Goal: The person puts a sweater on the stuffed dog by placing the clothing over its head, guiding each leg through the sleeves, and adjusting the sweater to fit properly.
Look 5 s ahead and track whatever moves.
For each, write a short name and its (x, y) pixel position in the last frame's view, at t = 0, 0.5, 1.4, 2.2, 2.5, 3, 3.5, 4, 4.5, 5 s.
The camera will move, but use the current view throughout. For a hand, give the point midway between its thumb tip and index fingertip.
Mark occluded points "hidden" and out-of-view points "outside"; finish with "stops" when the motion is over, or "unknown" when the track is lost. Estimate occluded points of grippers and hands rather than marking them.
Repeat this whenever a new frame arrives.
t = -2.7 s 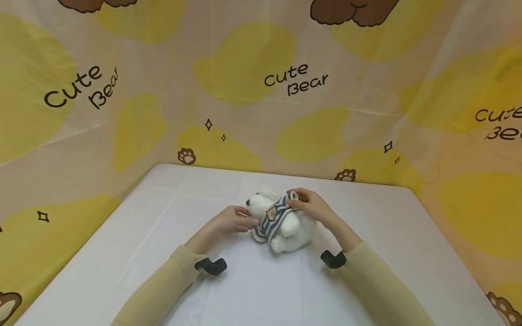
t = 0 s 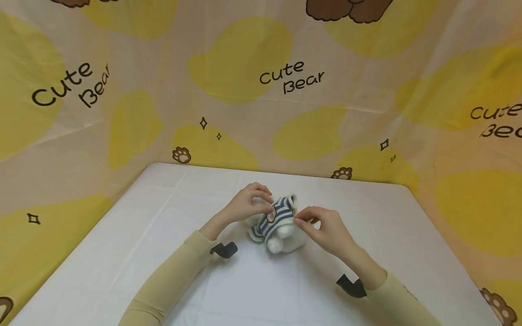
left hand: (269, 208) (271, 207) (269, 207) (266, 205) (265, 210) (268, 205) (268, 210) (266, 214) (271, 215) (269, 220)
right hand: (293, 225) (286, 223) (288, 235) (292, 229) (297, 231) (290, 221) (294, 220) stops

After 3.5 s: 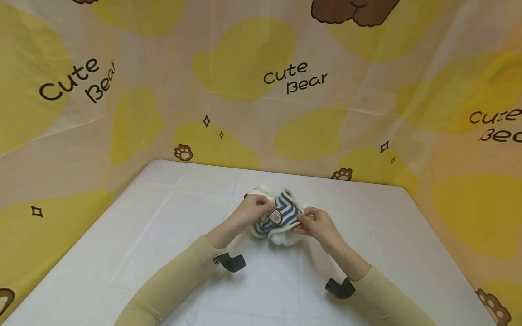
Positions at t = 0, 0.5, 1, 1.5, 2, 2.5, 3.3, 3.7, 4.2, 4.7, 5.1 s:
left hand: (270, 209) (267, 212) (273, 213) (270, 218) (272, 207) (284, 198) (284, 207) (272, 210) (273, 216) (273, 220) (277, 219)
right hand: (295, 218) (299, 218) (295, 218) (298, 220) (296, 223) (295, 224) (292, 222) (293, 223) (297, 216) (300, 211) (290, 199)

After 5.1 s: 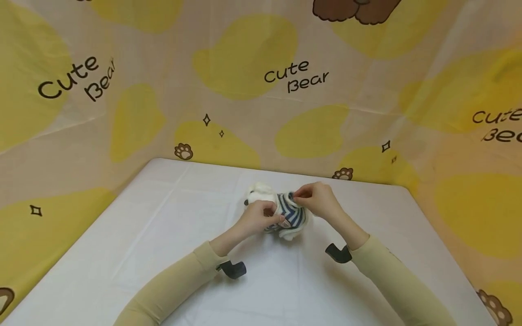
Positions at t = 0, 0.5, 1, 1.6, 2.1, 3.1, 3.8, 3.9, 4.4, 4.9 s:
blue and white striped sweater: (288, 215) (286, 214) (285, 217) (285, 220) (284, 220) (286, 221) (286, 220) (287, 220) (286, 222) (283, 224)
left hand: (278, 219) (277, 205) (279, 209) (280, 210) (280, 210) (276, 215) (280, 219) (280, 219) (273, 226) (266, 227)
right hand: (291, 199) (293, 205) (291, 211) (292, 212) (291, 215) (291, 213) (291, 215) stops

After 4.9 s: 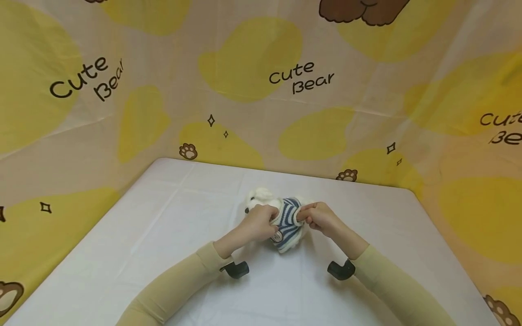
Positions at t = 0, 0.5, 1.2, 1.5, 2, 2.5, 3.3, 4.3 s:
blue and white striped sweater: (287, 225) (286, 225) (288, 223) (285, 223) (287, 222) (287, 222) (290, 222) (279, 217)
left hand: (270, 227) (268, 226) (279, 219) (281, 211) (276, 211) (271, 214) (284, 224) (271, 208)

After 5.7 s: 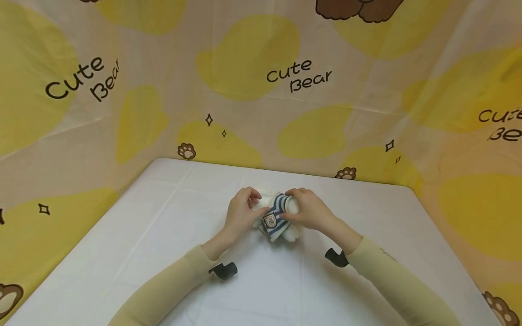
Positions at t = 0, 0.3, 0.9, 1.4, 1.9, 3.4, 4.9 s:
white stuffed dog: (277, 216) (277, 215) (286, 205) (290, 202) (292, 210) (300, 216) (300, 217)
blue and white striped sweater: (277, 216) (277, 216) (285, 202) (292, 196) (298, 201) (303, 206) (302, 206)
left hand: (262, 205) (259, 208) (273, 209) (278, 195) (286, 195) (291, 212) (286, 193)
right hand: (282, 205) (285, 205) (298, 198) (302, 201) (303, 213) (313, 213) (313, 213)

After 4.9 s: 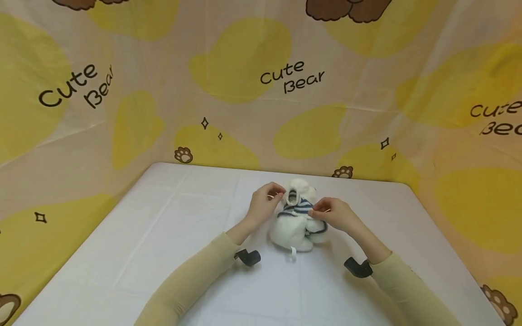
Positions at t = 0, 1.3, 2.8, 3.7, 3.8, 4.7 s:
left hand: (282, 194) (295, 194) (293, 194) (295, 190) (296, 192) (297, 204)

